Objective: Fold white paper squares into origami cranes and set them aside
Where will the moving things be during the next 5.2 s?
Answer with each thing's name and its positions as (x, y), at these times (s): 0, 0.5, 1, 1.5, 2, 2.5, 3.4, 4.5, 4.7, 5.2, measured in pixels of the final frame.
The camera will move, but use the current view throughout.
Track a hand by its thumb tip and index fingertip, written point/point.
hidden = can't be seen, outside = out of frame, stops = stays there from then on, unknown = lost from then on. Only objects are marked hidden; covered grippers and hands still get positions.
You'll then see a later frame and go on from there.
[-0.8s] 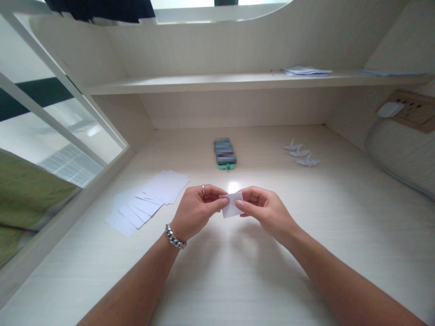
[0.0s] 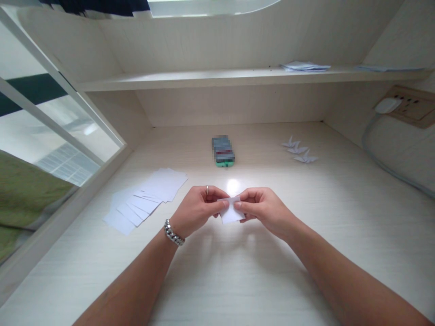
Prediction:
left hand: (232, 206)/(231, 204) (229, 203)/(229, 201) (229, 206)/(230, 205) (229, 206)/(232, 202) (226, 194)/(229, 190) (231, 194)/(228, 185) (231, 194)/(229, 189) (233, 196)/(228, 190) (234, 197)/(228, 189) (224, 183)/(225, 180)
right hand: (233, 205)/(234, 206) (234, 204)/(232, 200) (238, 197)/(232, 202) (232, 204)/(230, 204) (234, 197)/(231, 198) (232, 199)/(231, 198) (230, 205)/(229, 202) (231, 203)/(229, 201) (230, 203)/(230, 201) (232, 202)/(236, 198)

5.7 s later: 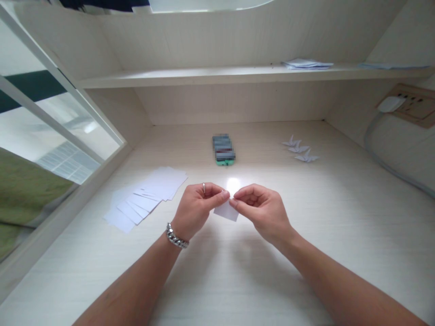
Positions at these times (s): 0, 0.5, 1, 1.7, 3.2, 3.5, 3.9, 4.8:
folded white origami paper: (226, 209) (225, 209) (225, 210) (227, 211) (229, 209) (227, 207) (225, 200) (226, 199)
left hand: (233, 195)/(229, 200) (233, 195)/(228, 202) (232, 194)/(228, 201) (235, 200)/(229, 205) (236, 197)/(229, 207) (233, 196)/(226, 206) (228, 189)/(222, 197) (228, 188)/(224, 196)
right hand: (231, 202)/(235, 200) (228, 201)/(228, 208) (227, 200)/(230, 209) (229, 203)/(231, 210) (231, 202)/(237, 214) (229, 201)/(234, 212) (230, 205)/(229, 208) (235, 194)/(235, 202)

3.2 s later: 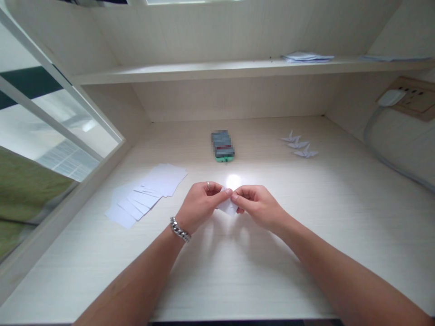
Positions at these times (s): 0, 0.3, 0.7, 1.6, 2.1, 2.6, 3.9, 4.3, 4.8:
folded white origami paper: (228, 204) (225, 202) (223, 195) (225, 194) (227, 198) (227, 200) (221, 196) (229, 202) (233, 197)
left hand: (235, 192)/(227, 202) (232, 191)/(225, 201) (227, 184)/(221, 193) (227, 183)/(223, 191) (231, 187)/(227, 195) (230, 186)/(229, 195) (224, 182)/(219, 187) (231, 185)/(226, 191) (230, 188)/(227, 193)
right hand: (230, 197)/(236, 209) (228, 196)/(232, 207) (229, 200)/(228, 203) (234, 190)/(233, 197) (231, 192)/(234, 201) (231, 195)/(235, 202) (237, 197)/(236, 201) (238, 200)/(240, 205) (237, 188)/(238, 194)

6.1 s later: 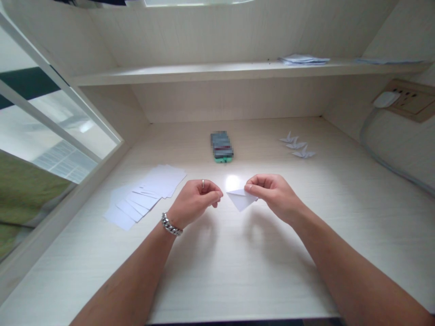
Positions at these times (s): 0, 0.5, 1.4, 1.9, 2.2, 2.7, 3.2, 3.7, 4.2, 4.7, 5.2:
folded white origami paper: (241, 197) (229, 199) (226, 194) (229, 197) (229, 197) (230, 202) (230, 201) (231, 202) (232, 202) (230, 204) (227, 196)
left hand: (225, 195)/(224, 199) (232, 187)/(228, 193) (235, 200)/(230, 197) (237, 202)/(232, 201) (238, 198)/(234, 197) (234, 200)/(230, 199) (233, 199)/(233, 200) (233, 201)/(237, 203) (232, 202)/(236, 204) (236, 203)/(239, 200) (227, 188)/(231, 183)
right hand: (243, 188)/(246, 194) (235, 195)/(237, 202) (232, 195)/(232, 198) (235, 193)/(235, 193) (234, 196)/(234, 195) (235, 198)/(237, 193) (237, 196)/(237, 192) (240, 195)/(237, 190) (243, 192)/(238, 192) (235, 198)/(231, 200) (235, 192)/(233, 195)

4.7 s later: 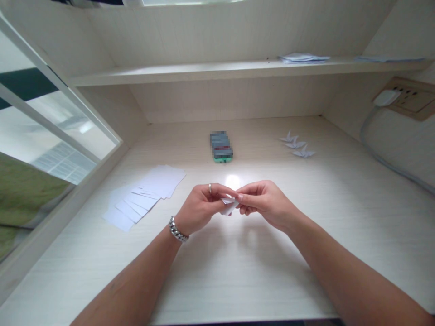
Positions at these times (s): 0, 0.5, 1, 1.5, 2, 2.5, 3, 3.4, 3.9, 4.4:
folded white origami paper: (229, 205) (226, 196) (228, 200) (229, 196) (230, 196) (230, 196) (230, 198) stops
left hand: (236, 204)/(238, 200) (226, 188)/(230, 183) (232, 193)/(230, 188) (235, 206)/(230, 185) (231, 194)/(226, 185) (229, 195)/(227, 188) (230, 197)/(229, 188) (231, 190)/(230, 186) (229, 189)/(229, 185) (232, 194)/(231, 186)

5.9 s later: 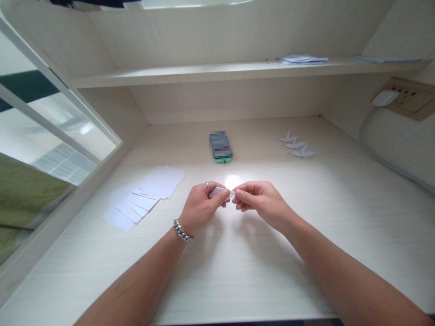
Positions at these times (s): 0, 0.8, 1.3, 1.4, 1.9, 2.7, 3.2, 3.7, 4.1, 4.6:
folded white origami paper: (224, 194) (224, 194) (225, 195) (224, 195) (223, 197) (223, 194) (224, 193) (223, 195) (224, 195) (213, 187)
left hand: (233, 192)/(230, 198) (232, 191)/(229, 196) (233, 192)/(229, 199) (234, 193)/(230, 201) (224, 180)/(228, 202) (232, 192)/(229, 198) (231, 192)/(229, 197) (231, 193)/(230, 200) (232, 193)/(229, 199) (220, 184)/(216, 189)
right hand: (231, 191)/(233, 198) (235, 183)/(234, 198) (232, 192)/(234, 203) (232, 190)/(234, 202) (233, 195)/(237, 207) (234, 192)/(233, 202) (233, 192)/(234, 201) (234, 195)/(232, 200) (234, 197)/(235, 204) (240, 198)/(244, 202)

